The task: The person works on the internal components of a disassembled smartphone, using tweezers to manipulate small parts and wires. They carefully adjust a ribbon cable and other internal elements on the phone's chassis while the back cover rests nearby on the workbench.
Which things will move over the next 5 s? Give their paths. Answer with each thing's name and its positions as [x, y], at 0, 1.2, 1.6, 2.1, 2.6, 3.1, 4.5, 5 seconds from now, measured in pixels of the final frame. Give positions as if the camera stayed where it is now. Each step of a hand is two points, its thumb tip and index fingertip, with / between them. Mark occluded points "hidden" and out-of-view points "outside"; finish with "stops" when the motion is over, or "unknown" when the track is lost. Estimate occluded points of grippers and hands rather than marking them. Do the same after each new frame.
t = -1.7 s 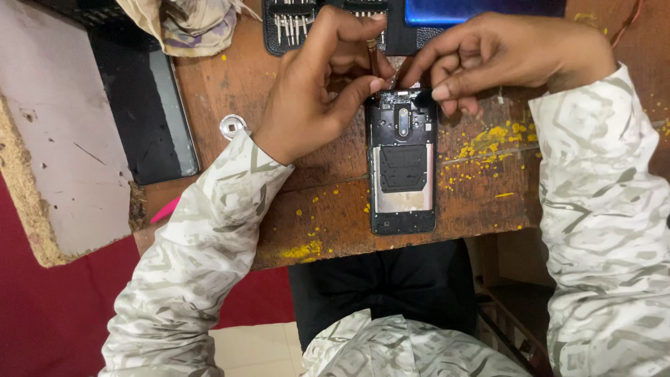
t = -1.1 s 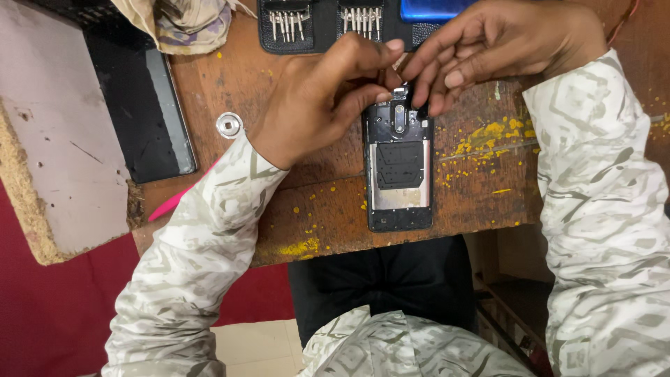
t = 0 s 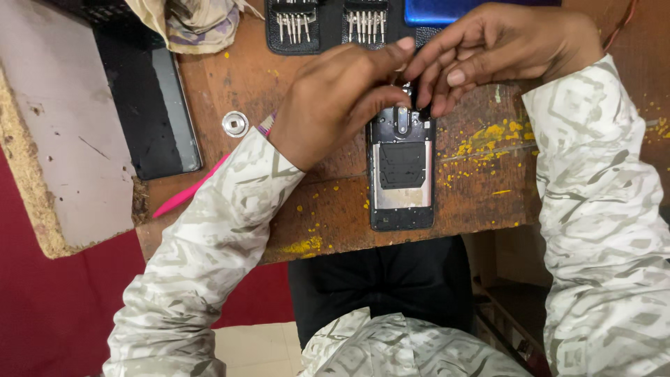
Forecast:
left hand: [407, 99]/[409, 41] [407, 91]/[387, 71] [403, 98]/[388, 53] [397, 84]/[391, 53] [399, 86]/[379, 63] [393, 80]/[386, 52] [396, 72]/[386, 38] [394, 90]/[389, 40]

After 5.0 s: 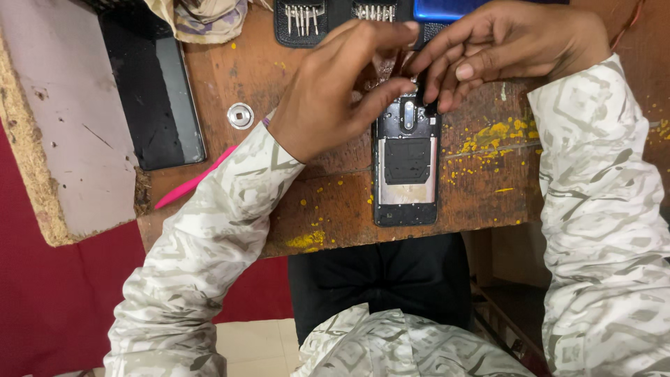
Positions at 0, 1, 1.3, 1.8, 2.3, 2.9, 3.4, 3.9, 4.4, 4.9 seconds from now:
small precision screwdriver: [399, 63] [392, 63] [393, 66] [380, 49] [384, 56] [382, 53] [379, 54] [356, 28] [350, 34] [354, 41]
left hand: [400, 88]/[397, 38] [404, 79]/[387, 45] [410, 86]/[390, 50] [403, 67]/[370, 30] [401, 74]/[376, 39] [403, 70]/[374, 37] [400, 68]/[370, 37] [349, 8]/outside [340, 5]/[318, 7] [343, 9]/[322, 6]
right hand: [460, 72]/[418, 71] [458, 75]/[414, 70] [457, 75]/[415, 70] [458, 76]/[417, 70] [455, 75]/[415, 69] [457, 77]/[416, 70] [457, 75]/[417, 68] [418, 100]/[404, 77] [397, 109]/[388, 94] [391, 112]/[393, 87]

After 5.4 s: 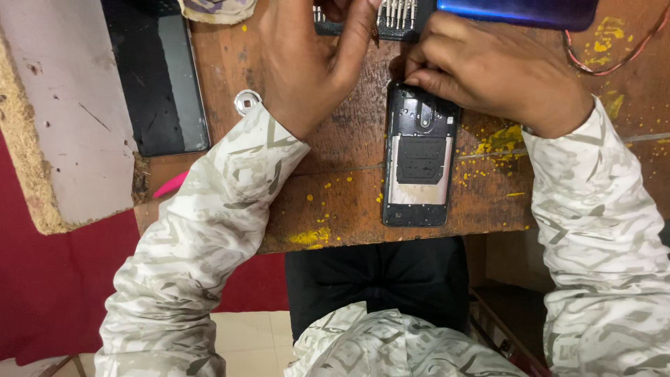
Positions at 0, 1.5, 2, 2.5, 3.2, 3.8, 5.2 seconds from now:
blue phone back cover: [517, 10] hidden [502, 11] [505, 10] outside [510, 38] outside
small precision screwdriver: [375, 29] outside outside outside outside [371, 1] hidden
left hand: outside outside [372, 1]/outside [370, 8]/outside [373, 15]/outside [373, 16]/outside [438, 108]/[429, 84]

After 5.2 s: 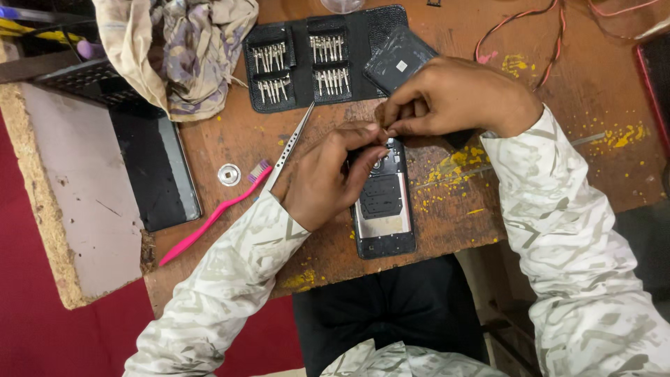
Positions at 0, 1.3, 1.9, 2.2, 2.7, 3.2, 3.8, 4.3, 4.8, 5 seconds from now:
left hand: [382, 155]/[368, 138] [392, 151]/[373, 126] [402, 155]/[394, 136] [400, 158]/[402, 131] [398, 156]/[404, 124] [398, 152]/[394, 127] [396, 152]/[406, 124] [391, 153]/[381, 134] [391, 148]/[390, 130] [395, 154]/[383, 130]

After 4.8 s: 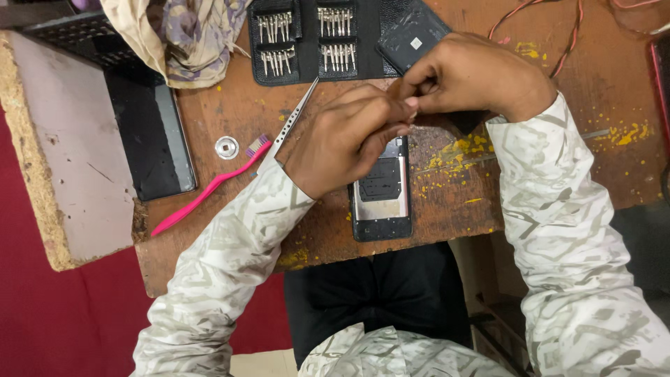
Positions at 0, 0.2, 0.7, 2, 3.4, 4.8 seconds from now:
left hand: [407, 129]/[409, 110] [411, 136]/[401, 109] [414, 138]/[403, 110] [410, 137]/[394, 111] [410, 145]/[390, 115] [412, 131]/[419, 84]

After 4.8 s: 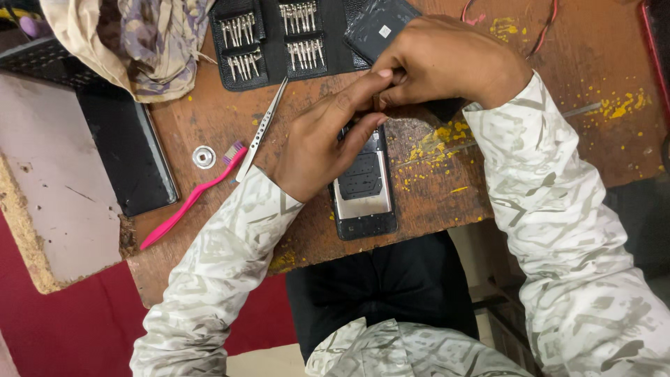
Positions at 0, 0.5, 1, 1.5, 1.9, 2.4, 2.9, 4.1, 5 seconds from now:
left hand: [383, 121]/[381, 72] [395, 124]/[401, 98] [395, 121]/[394, 86] [381, 124]/[381, 122] [390, 106]/[379, 111] [388, 116]/[377, 123] [386, 109]/[381, 113] [399, 118]/[424, 78] [408, 130]/[410, 88]
right hand: [385, 103]/[383, 88] [400, 98]/[375, 91] [392, 91]/[393, 85] [403, 97]/[381, 88] [401, 90]/[395, 79] [399, 87]/[380, 82] [401, 83]/[385, 76] [389, 93]/[383, 89] [403, 89]/[382, 82]

